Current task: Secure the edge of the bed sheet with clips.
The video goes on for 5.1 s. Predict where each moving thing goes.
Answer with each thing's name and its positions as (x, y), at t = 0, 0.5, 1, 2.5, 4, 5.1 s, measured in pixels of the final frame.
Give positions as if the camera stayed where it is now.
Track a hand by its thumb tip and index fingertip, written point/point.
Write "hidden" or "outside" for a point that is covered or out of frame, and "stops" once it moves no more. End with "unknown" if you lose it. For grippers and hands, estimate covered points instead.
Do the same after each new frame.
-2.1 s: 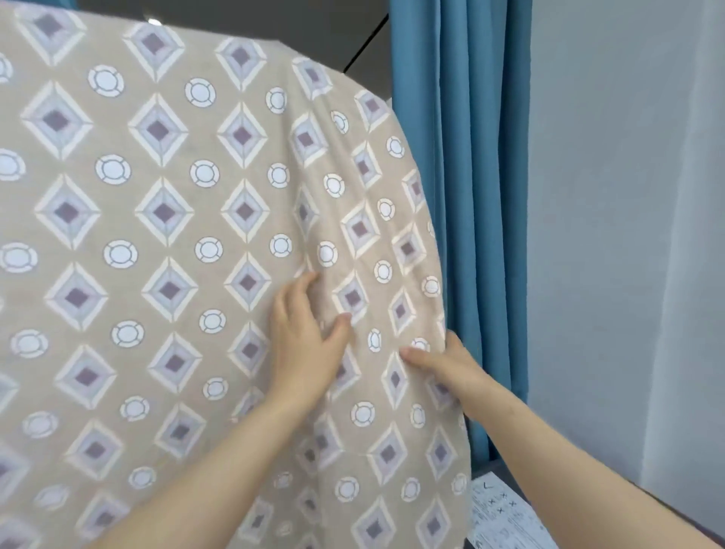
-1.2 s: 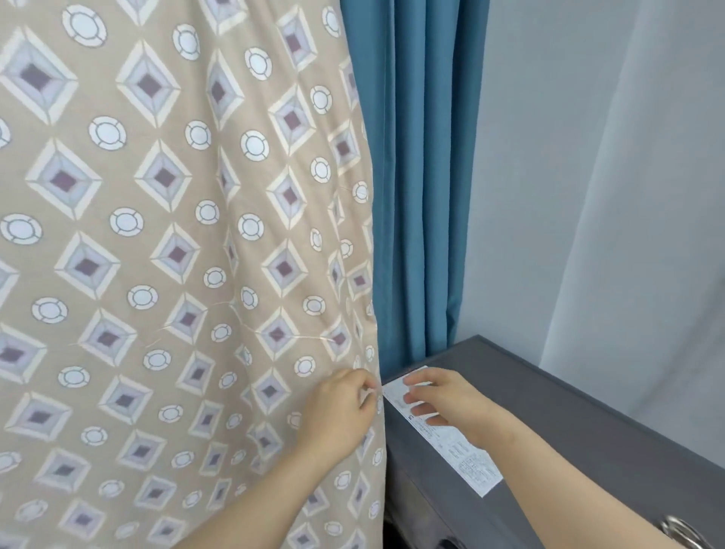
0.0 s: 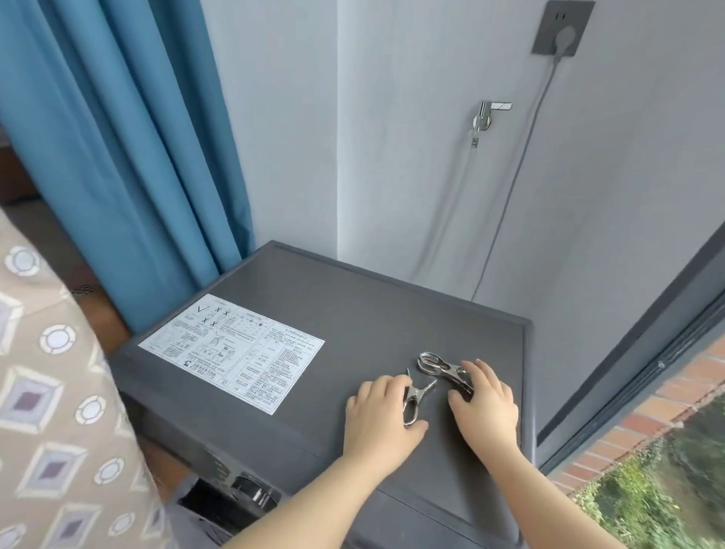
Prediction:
beige diamond-patterned bed sheet: (62, 413) (62, 413) (62, 413) outside hidden hidden
large metal clip: (446, 372) (376, 368) (60, 451) (27, 430) hidden hidden
large metal clip: (415, 400) (338, 377) (77, 453) outside hidden hidden
left hand: (425, 411)/(410, 374) (326, 370)/(329, 364) (67, 430)/(57, 404) outside unknown
right hand: (456, 388)/(460, 358) (389, 368)/(393, 368) (168, 382)/(180, 380) (99, 430)/(142, 411) unknown

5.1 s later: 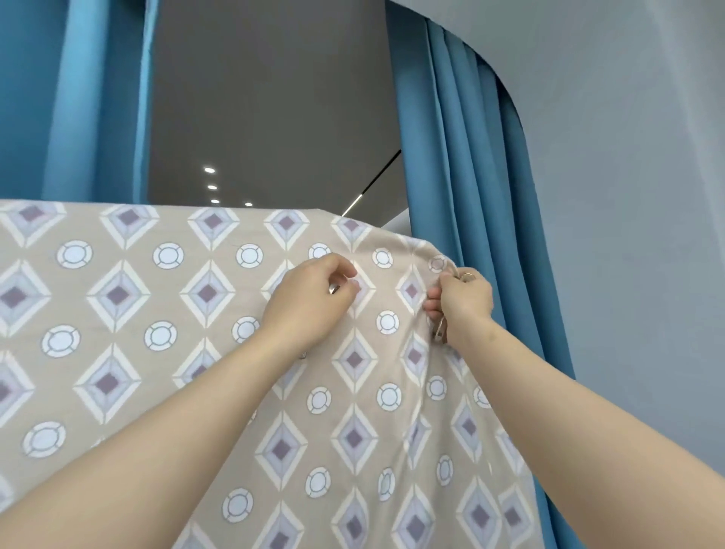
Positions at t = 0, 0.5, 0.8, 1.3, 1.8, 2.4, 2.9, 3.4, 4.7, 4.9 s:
beige diamond-patterned bed sheet: (261, 379) (254, 357) (259, 354) (263, 366) (264, 375) (255, 377) (255, 357) (254, 354) outside outside
large metal clip: (444, 317) (421, 316) (423, 308) (445, 312) (428, 284) (442, 309) (410, 284) (401, 282) (373, 327) hidden
large metal clip: (333, 289) (352, 281) (362, 277) (379, 270) (337, 345) (307, 313) (285, 290) hidden outside outside
left hand: (353, 275)/(359, 270) (381, 253)/(396, 231) (388, 260)/(404, 236) (397, 263)/(404, 247) (409, 282)/(406, 289) (355, 245)/(359, 236) (335, 225)/(318, 222) (337, 235)/(330, 209) outside outside
right hand: (443, 282)/(439, 285) (405, 289)/(422, 287) (393, 289)/(393, 297) (467, 258)/(439, 285) (450, 257)/(438, 268) (489, 279)/(472, 320) (446, 274)/(438, 295) (432, 273)/(410, 292) outside outside

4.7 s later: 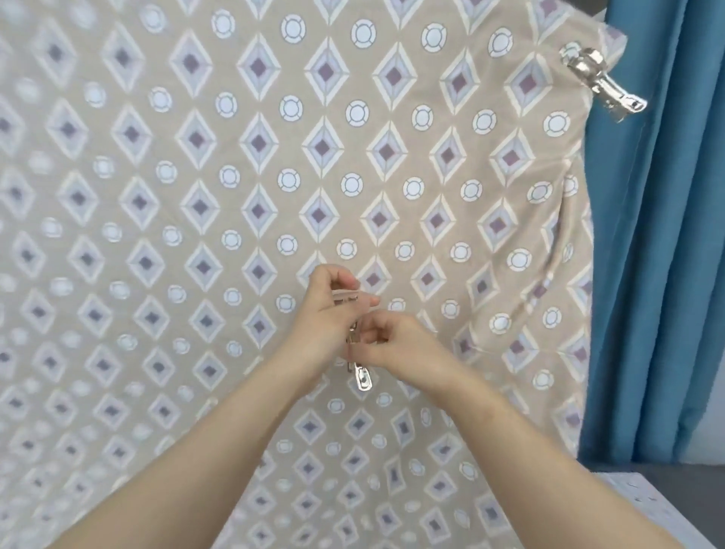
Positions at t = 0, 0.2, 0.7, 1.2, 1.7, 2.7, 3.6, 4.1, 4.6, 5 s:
beige diamond-patterned bed sheet: (294, 249) (294, 249) (294, 249) (294, 249) (294, 249) outside outside outside outside outside
large metal clip: (358, 353) (280, 381) outside outside outside outside outside outside outside outside
left hand: (362, 301)/(356, 283) (276, 332)/(273, 306) outside outside outside outside outside unknown
right hand: (332, 351)/(345, 344) (255, 385)/(261, 376) outside outside outside outside outside outside outside outside

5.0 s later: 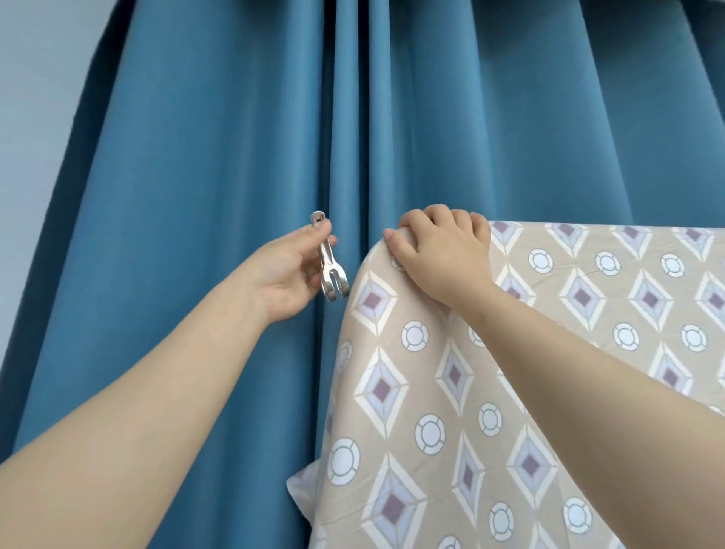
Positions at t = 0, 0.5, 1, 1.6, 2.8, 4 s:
large metal clip: (328, 260) (326, 236) (330, 229) (328, 233) (322, 248) (350, 276)
left hand: (333, 224)/(333, 230) (318, 211)/(317, 214) (324, 213)/(320, 218) (329, 214)/(318, 212) (294, 202)/(293, 225) (334, 226)/(333, 256)
right hand: (389, 225)/(397, 226) (385, 225)/(393, 226) (380, 224)/(389, 223) (375, 229)/(391, 223) stops

